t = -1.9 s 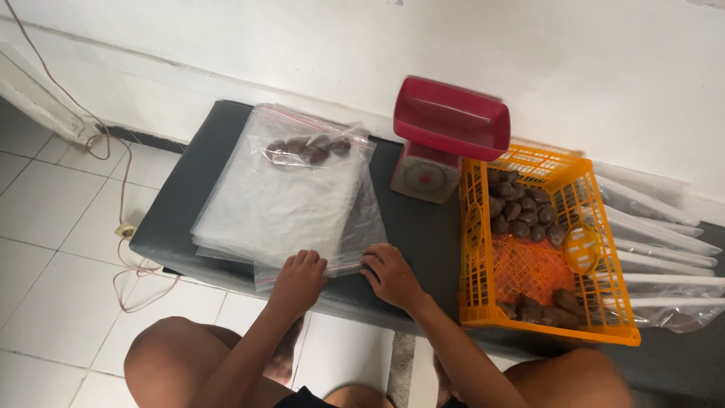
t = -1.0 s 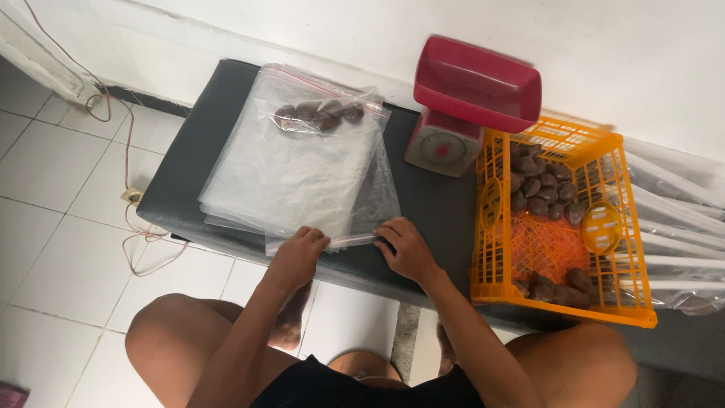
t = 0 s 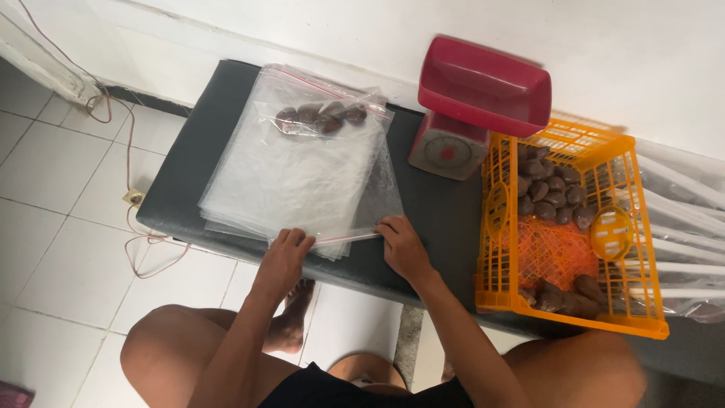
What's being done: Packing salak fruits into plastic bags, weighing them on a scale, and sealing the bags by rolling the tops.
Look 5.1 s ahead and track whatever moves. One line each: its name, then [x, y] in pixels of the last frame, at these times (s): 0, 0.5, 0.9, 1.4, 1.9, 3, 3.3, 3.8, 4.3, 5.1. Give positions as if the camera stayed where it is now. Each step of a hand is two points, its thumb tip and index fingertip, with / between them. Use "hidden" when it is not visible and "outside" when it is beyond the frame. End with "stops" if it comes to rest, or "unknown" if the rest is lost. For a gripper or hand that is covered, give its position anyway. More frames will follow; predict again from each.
clear plastic bag of salak fruits: [326, 165] [327, 162] [327, 161] [327, 160] [328, 157] [328, 157] [327, 157] [326, 154] [326, 151] [329, 148]
left hand: [295, 253]/[311, 245] [297, 239]/[300, 238] [288, 237]/[293, 234] [292, 241]/[292, 237] [306, 235]/[315, 220] [293, 228]/[295, 225] [292, 225]/[296, 221] [291, 216]/[295, 213] [289, 215]/[290, 213] [282, 207]/[285, 205]
right hand: [384, 230]/[375, 235] [382, 221]/[379, 226] [378, 221]/[381, 221] [392, 221]/[385, 221] [377, 217]/[365, 214] [383, 210]/[374, 210] [382, 207]/[376, 210] [385, 204]/[378, 204] [386, 205]/[379, 202] [392, 190]/[386, 189]

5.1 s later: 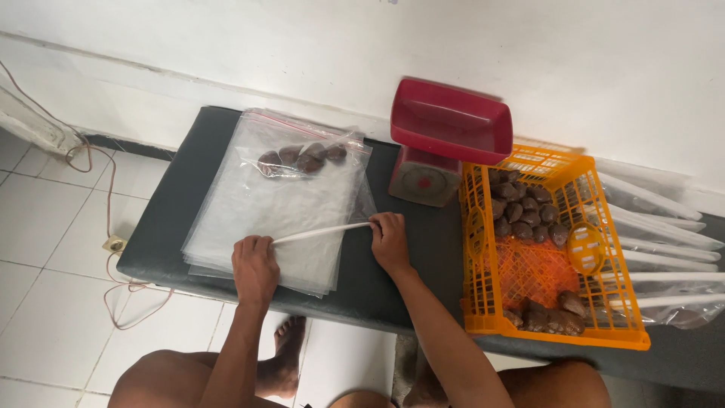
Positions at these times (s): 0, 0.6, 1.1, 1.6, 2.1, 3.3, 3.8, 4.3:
clear plastic bag of salak fruits: [310, 186] [308, 192] [308, 193] [307, 192] [308, 194] [306, 200] stops
left hand: [267, 247]/[270, 245] [263, 250]/[263, 243] [256, 245]/[255, 241] [257, 242]/[255, 237] [258, 246]/[256, 244] [268, 241]/[266, 239] [271, 240]/[272, 239] [272, 238]/[274, 233]

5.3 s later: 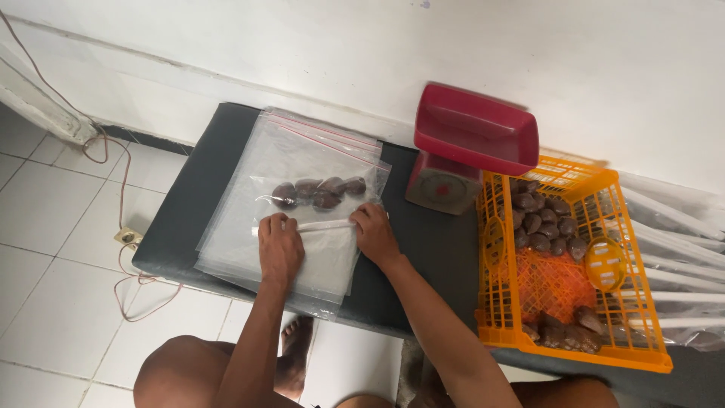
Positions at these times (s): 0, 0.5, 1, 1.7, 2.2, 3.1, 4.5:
clear plastic bag of salak fruits: [322, 202] [322, 194] [342, 206] [344, 233] [340, 228] [339, 209] [623, 325]
left hand: [293, 230]/[293, 228] [288, 218]/[293, 213] [291, 187]/[299, 182] [308, 251]/[309, 245] [299, 242]/[305, 235] [306, 220]/[304, 205] [492, 280]/[494, 276]
right hand: [357, 217]/[352, 221] [366, 203]/[356, 202] [389, 176]/[377, 173] [376, 247]/[374, 245] [383, 235]/[377, 234] [364, 211]/[361, 209] [634, 304]/[623, 303]

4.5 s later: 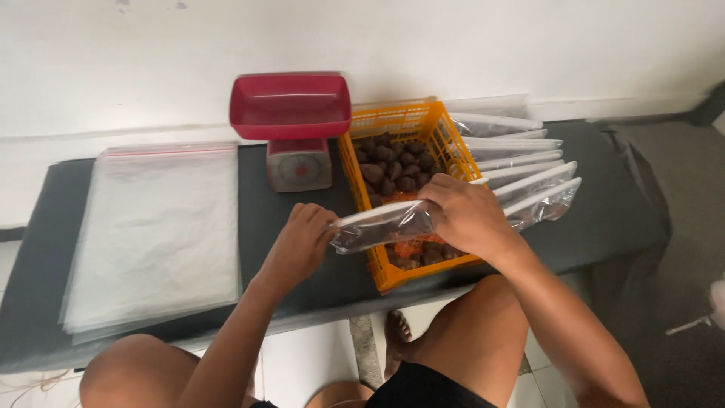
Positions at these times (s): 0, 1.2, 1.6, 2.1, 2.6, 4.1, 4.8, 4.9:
clear plastic bag of salak fruits: [399, 221] [544, 218] [551, 213] [552, 208] [551, 218] stops
brown salak fruit: hidden hidden hidden hidden hidden [402, 197] [303, 101] [287, 101]
left hand: [335, 230]/[335, 226] [510, 252]/[505, 254] [534, 236]/[532, 230] [516, 227]/[518, 218] [357, 194]/[359, 190] [248, 246]/[253, 243] [251, 236]/[254, 236] [250, 234]/[253, 234]
right hand: [427, 202]/[422, 205] [557, 217]/[558, 201] [503, 256]/[531, 220] [499, 242]/[546, 213] [477, 191]/[498, 166] [403, 186]/[398, 184] [301, 110]/[294, 89] [284, 111]/[277, 90]

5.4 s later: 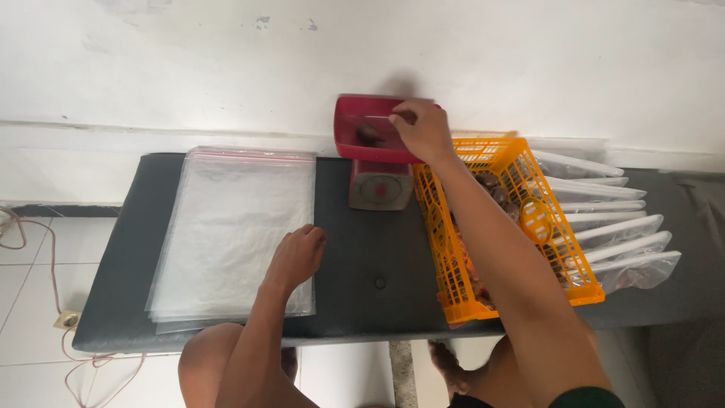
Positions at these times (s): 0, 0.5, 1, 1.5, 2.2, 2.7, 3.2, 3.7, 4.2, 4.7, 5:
brown salak fruit: hidden hidden [464, 266] [497, 231] [451, 124] [390, 133] [395, 128] stops
brown salak fruit: hidden hidden hidden hidden hidden hidden hidden hidden hidden [509, 248] [495, 241]
left hand: [324, 243]/[324, 242] [337, 253]/[329, 275] [292, 240]/[306, 263] [298, 227]/[309, 232] [310, 232]/[311, 218] [308, 231]/[309, 216] [312, 232]/[314, 219] [320, 251]/[323, 237] stops
right hand: [394, 115]/[392, 109] [492, 206]/[490, 209] [451, 278]/[446, 262] [497, 239]/[491, 209] [450, 133]/[457, 112] [399, 117]/[399, 112] [494, 150]/[494, 152] [491, 270]/[492, 263] [485, 284]/[491, 281] [520, 226]/[492, 236] [489, 246]/[491, 234]

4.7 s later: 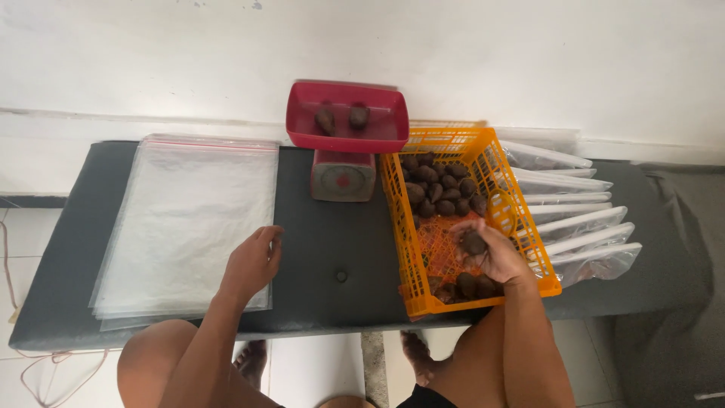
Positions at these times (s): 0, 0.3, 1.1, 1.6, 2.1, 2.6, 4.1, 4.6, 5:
brown salak fruit: [472, 241] [460, 235] [373, 115] [362, 114] stops
brown salak fruit: [466, 283] [466, 283] [466, 283] [466, 283] [466, 283] [448, 261] [408, 205] [396, 209] [390, 209]
left hand: [276, 246]/[282, 232] [277, 247]/[283, 232] [275, 238]/[282, 222] [272, 236]/[279, 222] [276, 245]/[283, 232] [271, 256]/[276, 244] [407, 224]/[391, 201] [395, 225]/[378, 202] [390, 225]/[374, 201]
right hand: [479, 220]/[453, 230] [451, 241]/[454, 228] [366, 121]/[359, 103] [373, 104]/[370, 103] [430, 242]/[445, 235] [443, 266]/[447, 252] [474, 219]/[449, 225] [451, 236]/[443, 218] [450, 235]/[460, 225]

